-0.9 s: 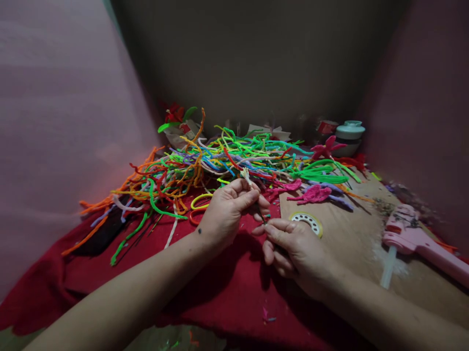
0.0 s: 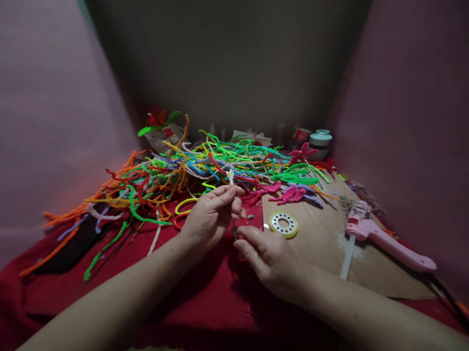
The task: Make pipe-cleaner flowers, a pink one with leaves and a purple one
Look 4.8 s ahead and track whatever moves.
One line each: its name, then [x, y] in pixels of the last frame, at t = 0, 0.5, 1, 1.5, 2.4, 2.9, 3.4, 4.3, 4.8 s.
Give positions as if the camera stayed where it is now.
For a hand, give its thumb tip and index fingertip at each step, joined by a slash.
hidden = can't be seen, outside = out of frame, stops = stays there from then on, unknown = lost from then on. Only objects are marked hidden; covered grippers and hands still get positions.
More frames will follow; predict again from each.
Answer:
wire stem with cream stamens: [233, 197] [234, 193] [239, 192] [248, 186] [245, 191] [247, 192] stops
pink pipe-cleaner petals: [292, 195] [292, 195] [292, 195] [292, 195] [271, 190] [286, 194] [283, 199] stops
left hand: [238, 191]/[242, 193] [240, 195]/[245, 198] [242, 197]/[247, 200] [251, 189]/[257, 193] [249, 196]/[252, 200] [250, 199]/[254, 202] [251, 198]/[254, 203] [250, 201]/[256, 203] [256, 200]/[255, 210]
right hand: [237, 243]/[237, 257] [237, 271]/[227, 276] [235, 291]/[231, 293] [285, 185]/[275, 188] [277, 195]/[273, 200] [301, 189]/[293, 192] [299, 190]/[286, 189] [307, 183]/[302, 184] [275, 200]/[260, 201]

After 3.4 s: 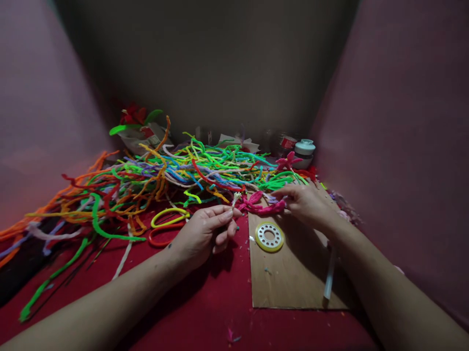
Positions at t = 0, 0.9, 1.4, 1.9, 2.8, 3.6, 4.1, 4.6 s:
wire stem with cream stamens: [233, 207] [235, 207] [234, 210] [230, 214] [234, 215] [229, 214] [226, 204] [200, 192]
purple pipe-cleaner petal: hidden hidden [243, 221] [252, 214] [244, 212] [246, 205] [242, 197] [215, 180]
pink hot glue gun: [398, 270] [398, 270] [398, 270] [398, 270] [398, 270] [344, 237] [326, 218] [294, 182]
left hand: [237, 212]/[240, 216] [236, 216]/[242, 218] [241, 216]/[240, 226] [246, 223]/[235, 232] [248, 223]/[243, 240] [249, 222]/[236, 238] [242, 218]/[234, 232] [220, 196]/[222, 203]
right hand: [285, 200]/[272, 199] [292, 193]/[288, 194] [261, 216]/[246, 217] [259, 205]/[255, 195] [246, 220]/[248, 206] [356, 251]/[353, 228] unknown

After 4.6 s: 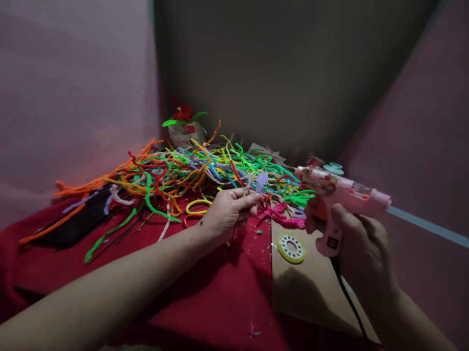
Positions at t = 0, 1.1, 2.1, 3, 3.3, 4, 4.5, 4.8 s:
wire stem with cream stamens: [245, 189] [250, 193] [251, 193] [248, 192] [250, 190] [261, 200] [273, 215] [268, 219]
purple pipe-cleaner petal: [261, 181] [263, 187] [264, 187] [264, 187] [268, 188] [283, 197] [301, 217] [315, 218]
pink hot glue gun: [341, 197] [313, 221] [317, 223] hidden hidden [357, 255] [365, 272] [365, 272]
left hand: [265, 195]/[262, 203] [266, 201]/[258, 212] [266, 201]/[259, 209] [266, 200]/[263, 207] [268, 202]/[265, 209] [278, 213]/[270, 221] [289, 232]/[275, 245] [277, 208]/[279, 225]
right hand: [329, 210]/[311, 215] [302, 229]/[291, 206] [301, 230]/[295, 209] unknown

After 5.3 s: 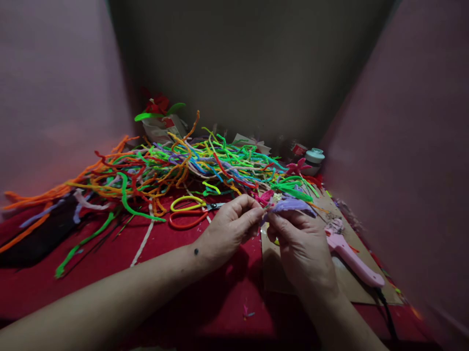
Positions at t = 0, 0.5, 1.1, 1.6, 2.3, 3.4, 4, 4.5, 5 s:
wire stem with cream stamens: [264, 210] [266, 212] [269, 215] [273, 217] [273, 218] [253, 201] [262, 208] [265, 215] [267, 215]
purple pipe-cleaner petal: [292, 206] [292, 203] [290, 203] [293, 203] [287, 197] [263, 182] [276, 190] [283, 192] [285, 193]
purple pipe-cleaner petal: hidden hidden hidden hidden hidden [300, 203] [290, 198] [282, 203] [281, 206]
left hand: [267, 207]/[260, 218] [268, 212]/[260, 223] [272, 217]/[262, 224] [273, 223]/[271, 228] [275, 222]/[269, 231] [259, 200]/[256, 208] [266, 213]/[268, 216] [272, 215]/[270, 224] [272, 217]/[267, 226]
right hand: [269, 213]/[269, 215] [270, 213]/[269, 219] [268, 218]/[271, 215] [272, 220]/[274, 213] [274, 221]/[270, 212] [313, 204]/[309, 206] [304, 196]/[302, 193] [286, 210]/[284, 206] [285, 212]/[280, 208]

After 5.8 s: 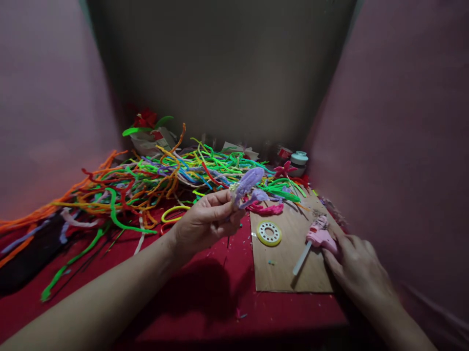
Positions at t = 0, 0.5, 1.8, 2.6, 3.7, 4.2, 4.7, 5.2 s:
wire stem with cream stamens: [232, 203] [222, 197] [209, 188] stops
purple pipe-cleaner petal: [250, 179] [236, 168] [218, 162] stops
purple pipe-cleaner petal: [256, 196] [246, 186] [225, 178] stops
pink hot glue gun: [322, 236] [353, 223] [275, 187] [276, 187] stops
left hand: [239, 207]/[234, 211] [227, 196]/[228, 198] [212, 182]/[214, 183] stops
right hand: [326, 247]/[330, 229] [353, 243]/[343, 238] [271, 204]/[270, 220] [270, 203]/[265, 213] [270, 205]/[266, 215] [269, 206]/[269, 217] [272, 204]/[269, 213] [270, 205]/[269, 211]

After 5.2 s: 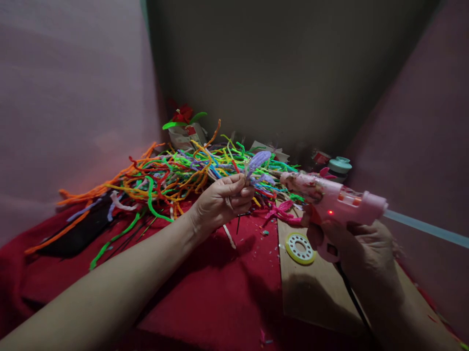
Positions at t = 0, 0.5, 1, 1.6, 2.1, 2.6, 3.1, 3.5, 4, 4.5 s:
wire stem with cream stamens: [244, 187] [245, 187] [245, 184] [258, 197] [272, 214] [277, 207] [280, 212] [282, 216] [282, 221] [284, 224]
purple pipe-cleaner petal: [258, 160] [259, 160] [258, 158] [274, 170] [291, 184] [289, 181] [293, 183] [291, 186] [284, 188] [283, 191]
purple pipe-cleaner petal: [264, 179] [263, 179] [264, 177] [279, 190] [300, 206] [320, 214] [313, 212] [317, 214] [314, 208] [314, 209]
pink hot glue gun: [336, 200] [339, 206] [342, 212] [381, 261] [393, 271] stops
left hand: [248, 185]/[247, 185] [249, 186]/[248, 185] [248, 181]/[250, 182] [264, 197]/[262, 197] [277, 213]/[280, 216] [283, 208]/[279, 216] [284, 214]/[282, 220] [288, 220]/[283, 224] [292, 225]/[284, 222] [290, 225]/[287, 235]

